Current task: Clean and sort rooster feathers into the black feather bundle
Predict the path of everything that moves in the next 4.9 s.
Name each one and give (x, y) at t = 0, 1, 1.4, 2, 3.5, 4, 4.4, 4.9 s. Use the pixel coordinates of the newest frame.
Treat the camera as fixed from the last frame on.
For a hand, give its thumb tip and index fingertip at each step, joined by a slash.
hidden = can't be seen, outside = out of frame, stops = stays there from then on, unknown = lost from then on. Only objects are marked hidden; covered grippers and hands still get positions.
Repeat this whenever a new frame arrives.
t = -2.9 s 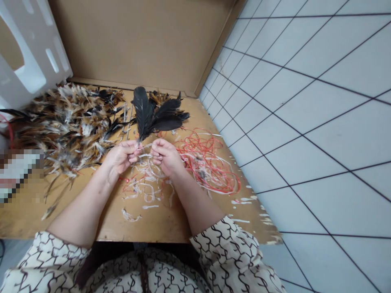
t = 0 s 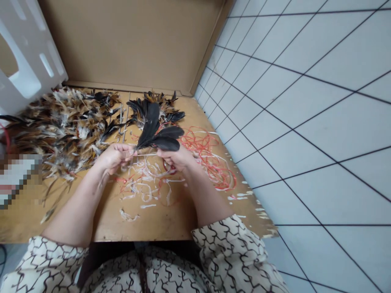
black feather bundle: (155, 133) (156, 131) (143, 126) (178, 157) (171, 138) (163, 132) (162, 130) (159, 142)
white string piece: (147, 155) (150, 149) (140, 148) (157, 154) (144, 157) (141, 151) (140, 151) (145, 156)
left hand: (143, 155)/(138, 156) (144, 153)/(137, 158) (131, 146)/(128, 152) (149, 162)/(147, 168) (146, 156)/(145, 161) (141, 150)/(141, 158) (138, 149)/(143, 152) (145, 153)/(150, 150)
right hand: (152, 155)/(159, 153) (160, 137)/(164, 143) (147, 151)/(149, 153) (164, 145)/(168, 146) (153, 150)/(150, 154) (142, 155)/(142, 161) (140, 153)/(140, 158) (149, 143)/(153, 147)

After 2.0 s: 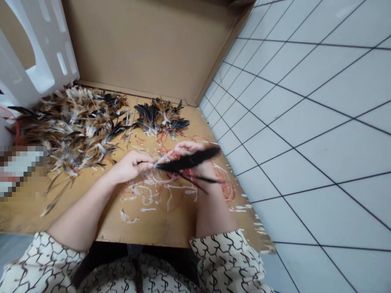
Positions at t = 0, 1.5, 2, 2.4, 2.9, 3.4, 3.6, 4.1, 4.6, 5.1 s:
black feather bundle: (183, 163) (178, 145) (170, 137) (169, 135) (165, 147) (154, 148) (153, 148) (148, 145) stops
white string piece: (162, 158) (150, 160) (147, 153) (145, 154) (150, 160) (151, 160) (151, 161) (145, 164) stops
left hand: (155, 166)/(152, 171) (152, 159)/(151, 164) (147, 153)/(146, 160) (144, 152)/(148, 155) (150, 156)/(156, 153) (147, 156)/(156, 158) (145, 158)/(153, 161) (146, 158)/(149, 158) (148, 155)/(151, 152) (144, 158)/(147, 159)
right hand: (171, 150)/(173, 152) (159, 154)/(156, 158) (147, 158)/(147, 164) (146, 156)/(146, 161) (156, 147)/(159, 151) (155, 149)/(159, 153) (150, 154)/(156, 158) (145, 164)/(147, 162) (140, 167)/(144, 166) (144, 164)/(148, 163)

